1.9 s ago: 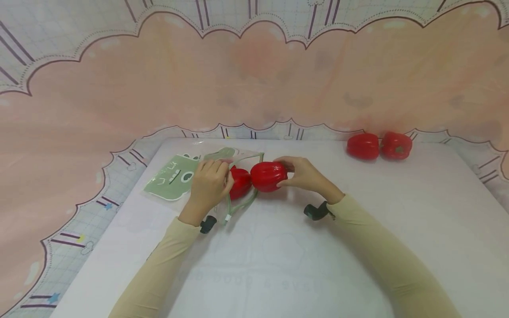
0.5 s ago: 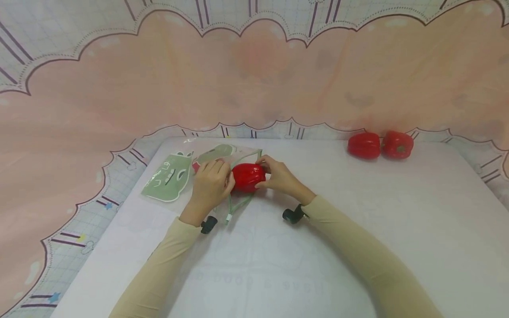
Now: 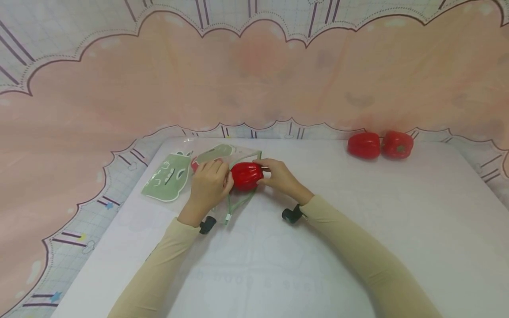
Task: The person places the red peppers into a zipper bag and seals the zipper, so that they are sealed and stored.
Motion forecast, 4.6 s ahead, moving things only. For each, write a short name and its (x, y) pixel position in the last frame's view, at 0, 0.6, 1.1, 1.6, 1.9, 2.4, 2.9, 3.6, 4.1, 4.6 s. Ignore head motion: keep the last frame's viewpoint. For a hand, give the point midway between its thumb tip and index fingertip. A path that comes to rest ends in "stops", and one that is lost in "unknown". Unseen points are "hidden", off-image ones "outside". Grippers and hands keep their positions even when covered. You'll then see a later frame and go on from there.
right hand: (250, 172) (248, 169) (249, 168) (249, 168) (250, 168) (252, 165) (259, 160) (282, 149) (300, 143) (320, 137)

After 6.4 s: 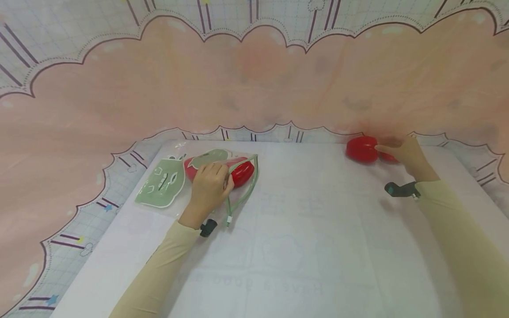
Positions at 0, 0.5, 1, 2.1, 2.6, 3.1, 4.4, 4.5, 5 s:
red bell pepper: (362, 149) (362, 149) (362, 149) (362, 149) (361, 149) (359, 149) (354, 151) stops

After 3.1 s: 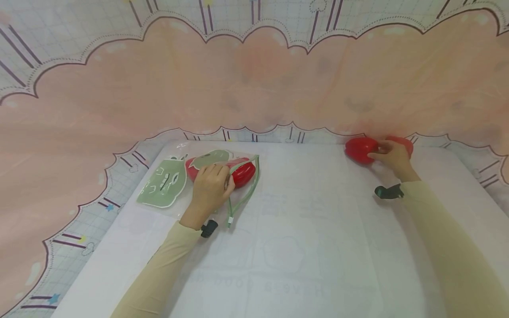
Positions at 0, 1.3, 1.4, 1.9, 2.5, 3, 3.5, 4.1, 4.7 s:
red bell pepper: (361, 150) (356, 152) (355, 152) (353, 152) (352, 153) (350, 155) (342, 151) (330, 149) (316, 151)
right hand: (366, 146) (359, 149) (359, 149) (356, 150) (355, 150) (353, 151) (347, 148) (335, 147) (322, 148)

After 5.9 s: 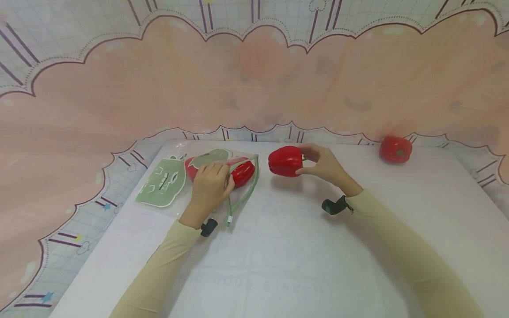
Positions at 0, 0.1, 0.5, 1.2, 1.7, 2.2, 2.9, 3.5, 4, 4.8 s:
red bell pepper: (239, 171) (239, 171) (239, 171) (239, 171) (233, 171) (229, 171) (221, 173) (213, 176) (208, 178) (207, 178)
red bell pepper: (285, 162) (283, 163) (275, 166) (266, 170) (260, 171) (255, 173) (248, 175) (242, 179) (239, 180) (237, 180)
right hand: (291, 159) (288, 160) (279, 164) (270, 168) (264, 169) (258, 171) (251, 173) (244, 176) stops

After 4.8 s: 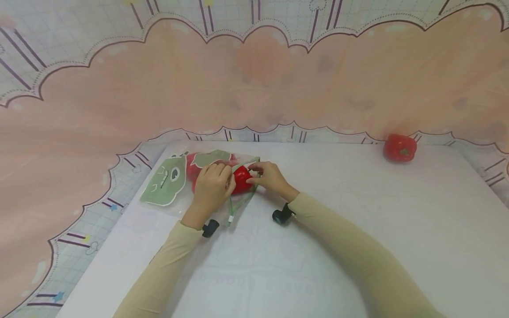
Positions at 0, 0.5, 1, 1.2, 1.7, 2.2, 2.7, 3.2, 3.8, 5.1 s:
right hand: (242, 175) (245, 173) (251, 170) (255, 168) (269, 162) (287, 155) (308, 147) (332, 140) (360, 139) (395, 141)

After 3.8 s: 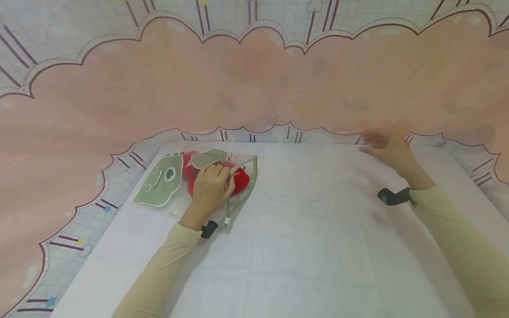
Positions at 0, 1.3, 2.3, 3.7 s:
right hand: (355, 140) (389, 141) (400, 142) (393, 145)

